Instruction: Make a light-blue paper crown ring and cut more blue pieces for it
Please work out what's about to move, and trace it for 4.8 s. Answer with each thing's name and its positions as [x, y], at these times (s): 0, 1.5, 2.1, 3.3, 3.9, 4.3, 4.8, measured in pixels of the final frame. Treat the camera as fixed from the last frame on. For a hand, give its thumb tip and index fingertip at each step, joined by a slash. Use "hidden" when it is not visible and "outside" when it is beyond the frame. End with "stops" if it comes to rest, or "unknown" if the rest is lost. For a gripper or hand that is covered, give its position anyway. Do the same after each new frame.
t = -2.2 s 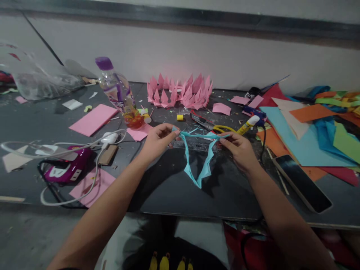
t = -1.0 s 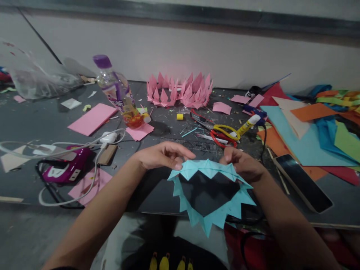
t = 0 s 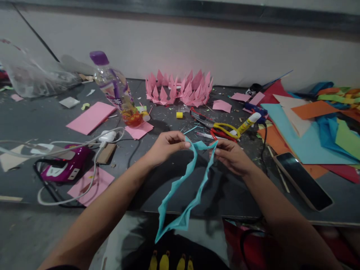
light-blue paper crown ring: [187, 186] [178, 174] [169, 188] [195, 140] [189, 150] [188, 152] [194, 153]
left hand: [194, 147]/[187, 146] [193, 151]/[192, 147] [194, 151]/[195, 153] [183, 141]/[182, 127] [169, 121]/[169, 132] [176, 137]/[174, 134] [167, 138]/[174, 132]
right hand: [213, 152]/[211, 148] [206, 146]/[206, 145] [195, 156]/[195, 151] [228, 129]/[226, 126] [219, 135]/[213, 132] [211, 143]/[210, 136] [214, 153]/[199, 147]

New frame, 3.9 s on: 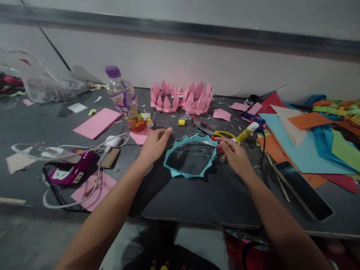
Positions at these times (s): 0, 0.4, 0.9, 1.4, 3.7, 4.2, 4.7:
light-blue paper crown ring: [191, 157] [190, 158] [196, 160] [192, 162] [183, 148] [180, 143] hidden
light-blue paper sheets: [302, 149] [302, 149] [302, 149] [302, 149] [302, 149] [302, 149] [311, 143]
left hand: [173, 129]/[172, 138] [179, 144]/[177, 140] [170, 144]/[177, 139] [175, 144]/[175, 137] [164, 135]/[166, 130] [161, 133]/[161, 128] unknown
right hand: [219, 142]/[214, 140] [212, 150]/[211, 144] [215, 159]/[201, 154] [209, 160]/[206, 146] unknown

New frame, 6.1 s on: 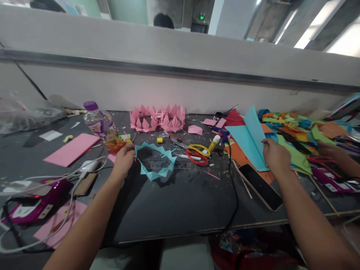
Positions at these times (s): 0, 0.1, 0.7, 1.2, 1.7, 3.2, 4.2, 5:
light-blue paper crown ring: [155, 161] [155, 154] [140, 145] stops
light-blue paper sheets: [257, 135] [256, 130] [218, 170] [181, 195] [180, 200] [181, 165] [182, 165] [180, 169]
left hand: [137, 152]/[138, 147] [138, 152]/[139, 146] [151, 166]/[169, 165] [143, 149]/[147, 151] [155, 173]/[156, 174] [149, 166]/[149, 154] [148, 166]/[146, 157] [150, 167]/[147, 160]
right hand: [266, 145]/[262, 142] [267, 142]/[261, 138] [255, 191]/[270, 201] [223, 197]/[225, 193] [226, 173]/[224, 165] [210, 170]/[211, 164] [209, 171]/[211, 166] [208, 170]/[211, 167]

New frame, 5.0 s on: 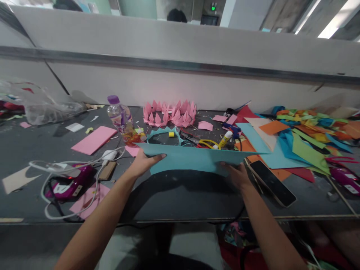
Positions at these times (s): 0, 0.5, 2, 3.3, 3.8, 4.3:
light-blue paper sheets: [195, 159] [194, 144] [205, 168] [200, 164] [190, 170] [172, 185]
left hand: [166, 156]/[162, 151] [169, 154]/[166, 152] [191, 175]/[185, 179] [190, 171]/[188, 174] [185, 172]/[185, 169] [159, 215]/[165, 201]
right hand: [220, 163]/[222, 161] [221, 165]/[221, 158] [201, 176]/[203, 167] [208, 172]/[214, 163] [216, 170]/[223, 168] [199, 217]/[197, 230]

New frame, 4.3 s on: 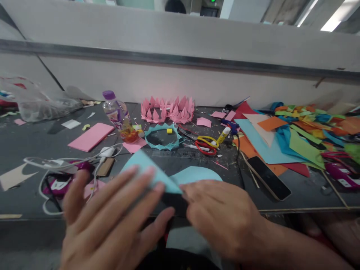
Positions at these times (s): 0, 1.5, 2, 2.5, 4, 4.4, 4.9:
light-blue paper sheets: [169, 180] hidden [197, 202] stops
right hand: [194, 210]/[192, 223] [219, 216]/[216, 226] [193, 172]/[195, 175] [186, 177]/[188, 177] stops

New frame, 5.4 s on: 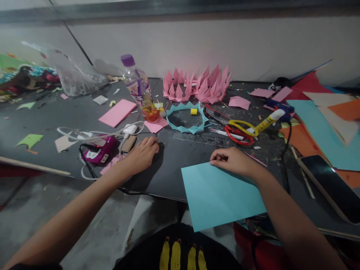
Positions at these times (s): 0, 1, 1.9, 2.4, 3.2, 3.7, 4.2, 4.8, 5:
left hand: [149, 152]/[156, 154] [109, 175]/[105, 179] [151, 150]/[154, 154] [122, 161]/[118, 160] [157, 135]/[158, 137] [158, 135]/[155, 137] stops

